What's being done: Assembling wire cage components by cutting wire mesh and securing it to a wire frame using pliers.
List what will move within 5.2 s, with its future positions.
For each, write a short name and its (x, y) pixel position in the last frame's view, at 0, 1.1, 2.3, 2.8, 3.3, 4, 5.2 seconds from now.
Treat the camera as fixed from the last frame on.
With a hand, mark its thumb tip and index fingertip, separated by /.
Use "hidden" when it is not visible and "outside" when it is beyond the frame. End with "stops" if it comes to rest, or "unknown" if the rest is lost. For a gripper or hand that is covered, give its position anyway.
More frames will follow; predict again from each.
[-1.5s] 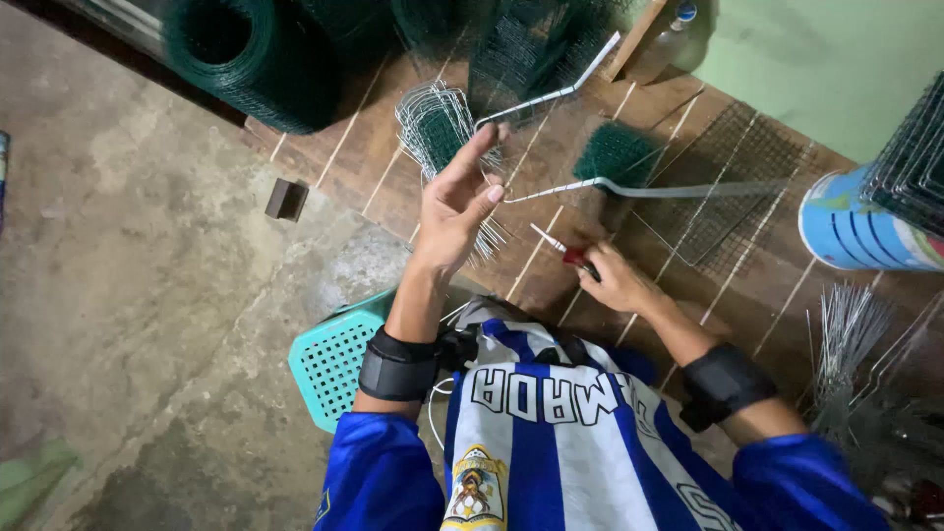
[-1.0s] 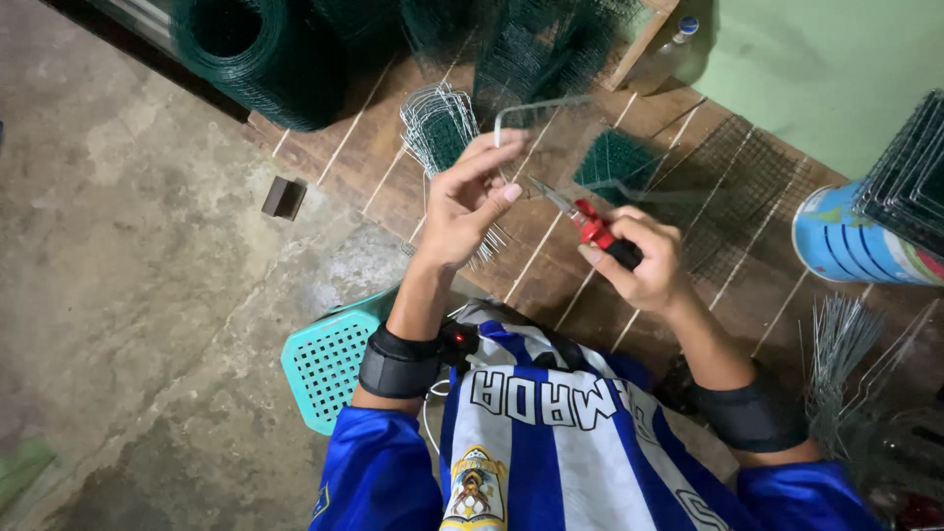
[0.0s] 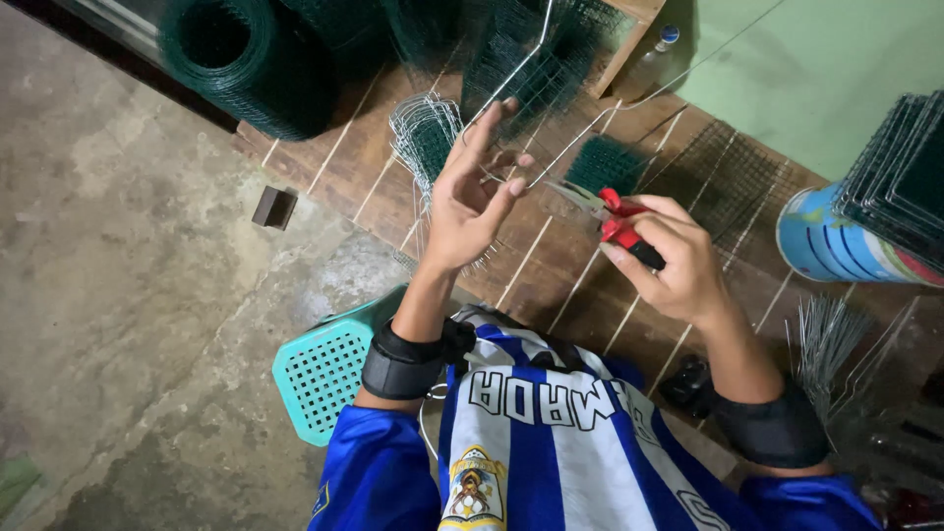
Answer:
red-handled needle-nose pliers: (612, 218) (624, 215) (622, 217) (615, 231) (617, 236) (630, 232) (623, 241)
bent wire frame with attached mesh: (534, 125) (560, 140) (549, 113) (555, 114) (550, 112) (575, 114) (601, 158)
left hand: (523, 181)/(495, 104) (541, 187)/(558, 146) (540, 164)/(539, 104) (550, 164)/(546, 104) (551, 167)/(542, 107) (563, 172)/(565, 112) (566, 213)/(579, 146)
right hand: (608, 250)/(616, 230) (615, 246)/(628, 228) (612, 245)/(634, 236) (611, 257)/(630, 256) (622, 262)/(609, 253) (636, 269)/(630, 261) (611, 258)/(635, 256)

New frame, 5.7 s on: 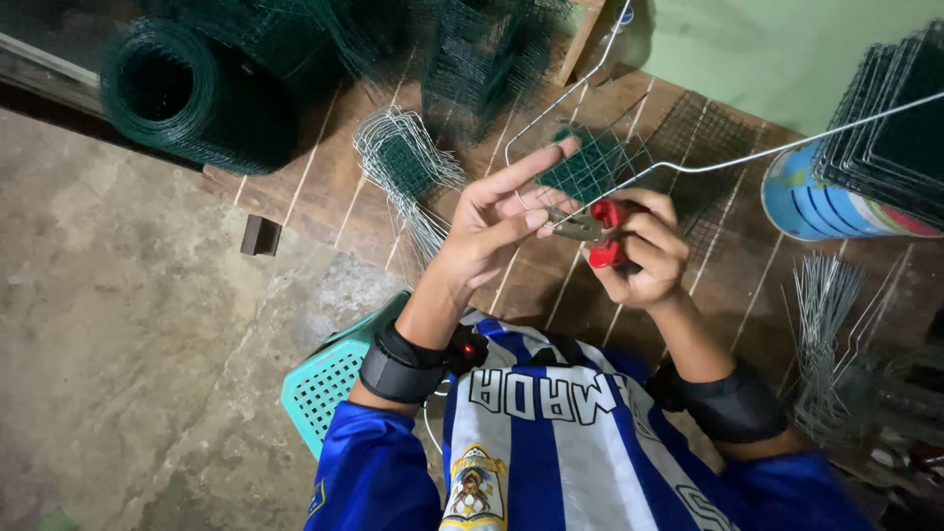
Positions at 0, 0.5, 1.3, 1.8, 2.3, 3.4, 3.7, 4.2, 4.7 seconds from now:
red-handled needle-nose pliers: (602, 232) (601, 220) (588, 226) (591, 224) (596, 226) (607, 255) (591, 261) (578, 257) hidden
bent wire frame with attached mesh: (578, 156) (587, 158) (552, 122) (555, 120) (565, 116) (566, 124) (537, 143) (475, 240) (418, 224)
left hand: (541, 218)/(554, 148) (551, 223)/(565, 148) (546, 196)/(533, 133) (542, 193)/(530, 127) (548, 190)/(543, 128) (551, 177)/(545, 122) (526, 197)/(517, 149) (441, 266)/(435, 276) (401, 248)/(380, 240)
right hand: (587, 246)/(604, 237) (590, 223)/(598, 210) (577, 246)/(583, 242) (583, 238)/(592, 236) (587, 243)/(591, 241) (612, 281)/(611, 268) (603, 278)/(602, 268) (586, 287)/(585, 270) (519, 251)/(519, 225)

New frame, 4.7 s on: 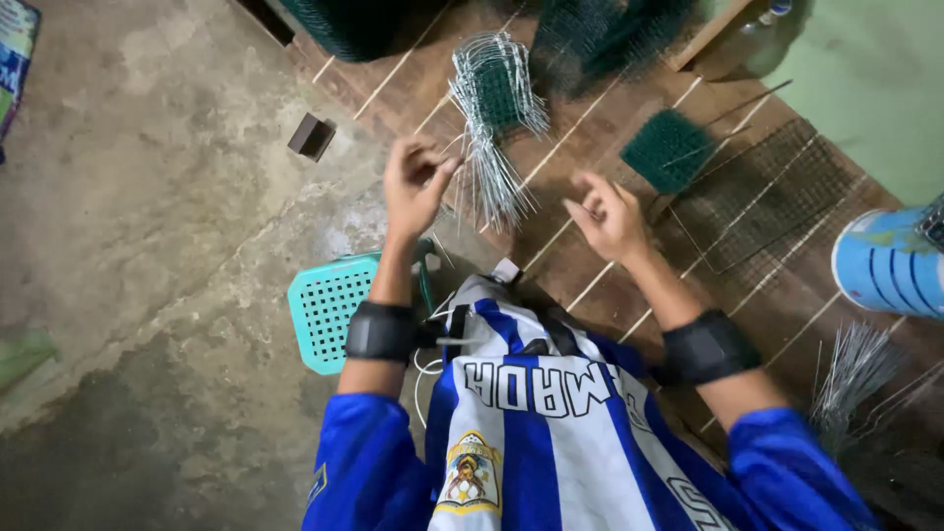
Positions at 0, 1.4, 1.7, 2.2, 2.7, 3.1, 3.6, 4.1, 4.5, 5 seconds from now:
bent wire frame with attached mesh: (479, 140) (481, 117) (499, 109) hidden hidden hidden hidden hidden hidden hidden
bare U-shaped wire frame: hidden hidden hidden hidden hidden hidden hidden (802, 378) (816, 388) (828, 405)
left hand: (452, 163)/(434, 147) (490, 163)/(444, 121) (522, 185)/(485, 137) (593, 248)/(598, 233) (691, 258)/(697, 250) (772, 333)/(783, 332) (809, 388)/(837, 388) (797, 370)/(805, 367) (812, 380)/(824, 378) (826, 376)/(838, 371)
right hand: (571, 206)/(579, 179) (510, 137)/(532, 136) (541, 136)/(550, 130) (600, 232)/(602, 224) (758, 310)/(764, 313) (824, 388)/(831, 387) (813, 388)/(804, 392) (803, 387)/(795, 384) (816, 393)/(804, 391) (815, 419)/(804, 406)

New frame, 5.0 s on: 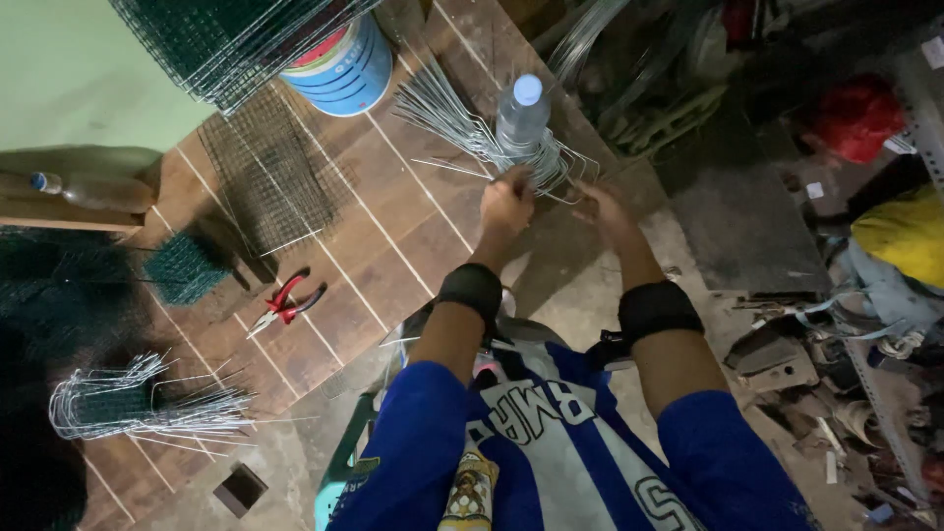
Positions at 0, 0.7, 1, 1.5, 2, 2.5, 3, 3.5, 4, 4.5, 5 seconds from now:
bare U-shaped wire frame: (568, 174) (590, 190) (586, 198) (445, 201) (369, 216) (352, 212) (352, 200) (350, 201) (341, 203) (305, 187) (300, 187)
left hand: (533, 183)/(530, 169) (556, 219)/(564, 202) (541, 220)/(559, 208) (418, 243)/(423, 233) (426, 355)/(345, 283) (413, 370)/(326, 307) (292, 232)/(263, 212) (335, 253)/(329, 242) (324, 242)/(295, 218) (318, 229)/(294, 215) (307, 202)/(330, 195)
right hand: (585, 182)/(575, 182) (624, 193)/(612, 199) (636, 183)/(644, 160) (458, 232)/(459, 241) (362, 198)/(377, 216) (329, 179)/(342, 198) (332, 155)/(330, 171) (335, 161)/(330, 170) (314, 168)/(316, 187) (290, 161)/(311, 178) (277, 135)/(284, 148)

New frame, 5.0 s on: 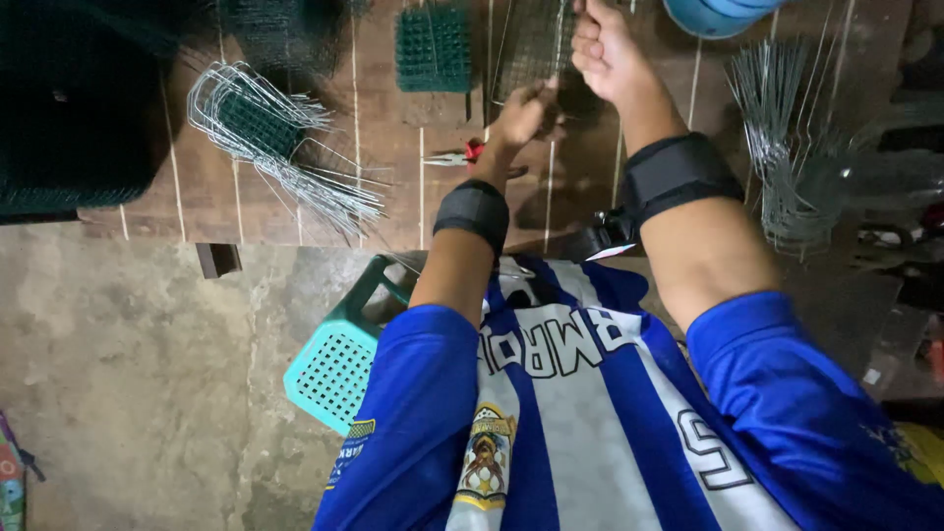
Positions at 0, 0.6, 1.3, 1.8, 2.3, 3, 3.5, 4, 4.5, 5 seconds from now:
bare U-shaped wire frame: (558, 59) (559, 54) (554, 47) hidden hidden (238, 85) (259, 71) (242, 48) (384, 17) outside
small cut wire mesh piece: (528, 62) (541, 67) (537, 61) hidden hidden (424, 68) (412, 63) (402, 31) (435, 19) (515, 26)
left hand: (551, 79)/(564, 87) (530, 96)/(528, 110) (515, 93)/(518, 90) (513, 31)/(515, 34) (402, 19)/(410, 52) (258, 176)/(273, 171) (276, 162)/(291, 153) (260, 129)/(277, 121) (366, 121)/(367, 95) (448, 99)/(448, 67)
right hand: outside/(584, 10) (585, 39)/(584, 63) (580, 33)/(578, 66) unknown

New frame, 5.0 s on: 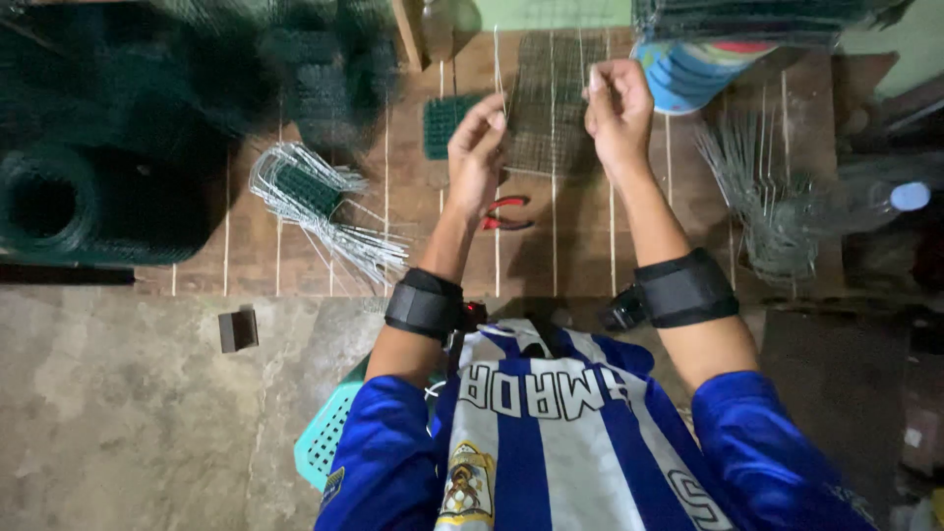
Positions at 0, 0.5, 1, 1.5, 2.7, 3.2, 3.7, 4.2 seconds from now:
bare U-shaped wire frame: (538, 37) (574, 17) (587, 22) (603, 26) (603, 40) (606, 40) (606, 41) (615, 48)
small cut wire mesh piece: (553, 66) (578, 52) (582, 61) (593, 69) (596, 78) (596, 82) (598, 82) (602, 91)
left hand: (501, 121)/(501, 98) (538, 107)/(531, 81) (546, 102)/(520, 92) (569, 108)/(549, 88) (558, 115)/(557, 89) (554, 116)/(542, 83) (558, 116)/(554, 97) (560, 118)/(555, 100)
right hand: (593, 76)/(597, 73) (622, 78)/(629, 73) (616, 91)/(622, 88) (606, 100)/(610, 98) (629, 104)/(635, 99) (629, 108)/(633, 106) (638, 115)/(646, 101) (625, 134)/(628, 133)

